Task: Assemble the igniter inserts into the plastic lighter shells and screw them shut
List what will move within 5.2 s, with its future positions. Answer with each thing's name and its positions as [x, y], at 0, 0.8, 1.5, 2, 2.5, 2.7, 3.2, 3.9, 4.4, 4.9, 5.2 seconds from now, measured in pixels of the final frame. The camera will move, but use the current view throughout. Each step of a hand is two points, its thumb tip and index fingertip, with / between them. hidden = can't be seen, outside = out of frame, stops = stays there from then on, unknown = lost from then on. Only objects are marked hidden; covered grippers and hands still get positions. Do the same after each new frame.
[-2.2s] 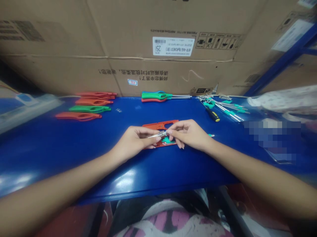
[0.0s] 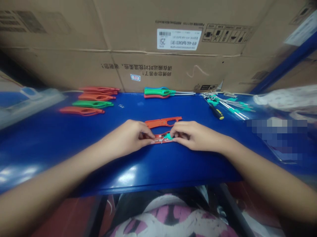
orange lighter shell cover: [162, 122] [162, 122] [162, 122] [162, 122] [162, 122] [162, 122] [162, 122] [164, 121] [165, 119] [164, 134] [163, 136]
left hand: [155, 141]/[156, 139] [155, 141]/[157, 139] [155, 142]/[155, 141] [156, 142]/[155, 141] [154, 142]/[155, 140] [153, 141]/[155, 139] [159, 142]/[163, 138] [162, 145]/[169, 141] [155, 126]/[160, 117] [157, 140]/[163, 132] [155, 142]/[161, 136]
right hand: [175, 139]/[173, 140] [175, 137]/[174, 139] [174, 147]/[162, 139] [174, 148]/[164, 140] [175, 138]/[165, 136] [175, 137]/[168, 135] [174, 138]/[167, 137] [181, 124]/[176, 124] [176, 119]/[178, 118] [172, 140]/[168, 130] [170, 142]/[167, 133]

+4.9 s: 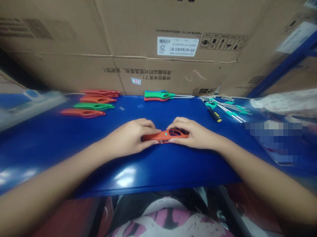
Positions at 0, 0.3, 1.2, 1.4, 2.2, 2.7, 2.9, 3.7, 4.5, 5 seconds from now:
orange lighter body with metal nozzle: [163, 139] [162, 140] [163, 134] [164, 134] [162, 121] [161, 134] [162, 137] [163, 130] [163, 131] [156, 121]
green nozzle collar: hidden hidden hidden [212, 128] [217, 115] [219, 125] [220, 129] hidden hidden [193, 112]
left hand: [157, 141]/[162, 134] [154, 144]/[160, 137] [158, 139]/[158, 136] [159, 139]/[159, 135] [156, 123]/[154, 126] [162, 140]/[163, 133] [162, 144]/[165, 137] [158, 135]/[160, 128] [158, 137]/[161, 131] [151, 127]/[152, 122]
right hand: [170, 142]/[167, 132] [169, 144]/[166, 135] [173, 137]/[172, 135] [173, 136]/[173, 135] [177, 126]/[175, 117] [173, 137]/[165, 131] [173, 139]/[166, 137] [176, 131]/[175, 128] [174, 132]/[177, 131] [193, 115]/[191, 111]

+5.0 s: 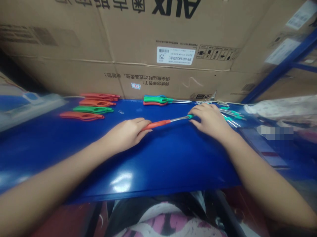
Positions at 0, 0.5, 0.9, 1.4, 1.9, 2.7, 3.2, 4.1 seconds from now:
orange lighter body with metal nozzle: [155, 125] [156, 131] [156, 130] [157, 135] [158, 138] [157, 132] [155, 130] [161, 131]
green nozzle collar: [190, 117] [183, 130] [182, 128] [175, 133] [174, 136] [176, 130] [177, 126] hidden
left hand: [150, 131]/[151, 126] [150, 134]/[154, 127] [152, 134]/[155, 127] [158, 141]/[154, 143] [156, 144]/[154, 144] [159, 137]/[149, 135] [158, 134]/[151, 131] [151, 127]/[151, 127]
right hand: [191, 120]/[188, 116] [182, 132]/[178, 133] [181, 132]/[180, 128] [176, 135]/[173, 133] [174, 138]/[173, 139] [175, 133]/[172, 132] [177, 129]/[176, 128] [181, 127]/[184, 126]

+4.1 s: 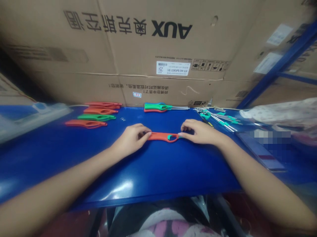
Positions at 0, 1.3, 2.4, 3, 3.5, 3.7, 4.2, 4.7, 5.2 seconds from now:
orange lighter body with metal nozzle: [161, 137] [162, 144] [165, 144] [172, 150] stops
black and yellow screwdriver: [208, 123] [136, 119] [152, 112] [184, 122] [181, 125] [182, 125] [182, 125] [172, 124] [173, 123]
small silver screw: hidden [117, 121] [129, 124] [167, 147] [162, 150] [163, 150] [162, 149] [161, 153] [160, 156]
left hand: [152, 133]/[152, 133] [156, 151]/[162, 143] [156, 151]/[160, 144] [166, 160]/[166, 145] [166, 154]/[167, 153] [166, 154]/[167, 153] [166, 153]/[166, 154] [167, 156]/[167, 156] [168, 160]/[168, 159]
right hand: [181, 132]/[183, 131] [135, 121]/[133, 120] [152, 106]/[153, 110] [185, 106]/[183, 116] [183, 108]/[180, 119] [184, 108]/[181, 119] [186, 108]/[181, 119] [166, 135]/[163, 112] [166, 137]/[170, 107]

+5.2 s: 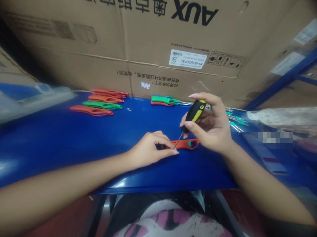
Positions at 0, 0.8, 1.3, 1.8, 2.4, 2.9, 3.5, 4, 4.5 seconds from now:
black and yellow screwdriver: [192, 117] [189, 123] [183, 123] [185, 123] [184, 121] [187, 127] [183, 127] [188, 126] [184, 124]
small silver screw: [173, 149] [174, 142] [174, 141] [176, 141] hidden hidden hidden hidden hidden
left hand: [178, 153]/[178, 153] [170, 152]/[174, 141] [170, 152]/[175, 141] [170, 151]/[176, 141] [172, 152]/[177, 142] stops
right hand: [184, 130]/[192, 99] [180, 134]/[185, 109] [180, 132]/[178, 107] [185, 126]/[180, 108] [188, 122]/[178, 104] [185, 129]/[179, 115] [189, 126]/[176, 116] [183, 130]/[177, 114] [191, 124]/[177, 110]

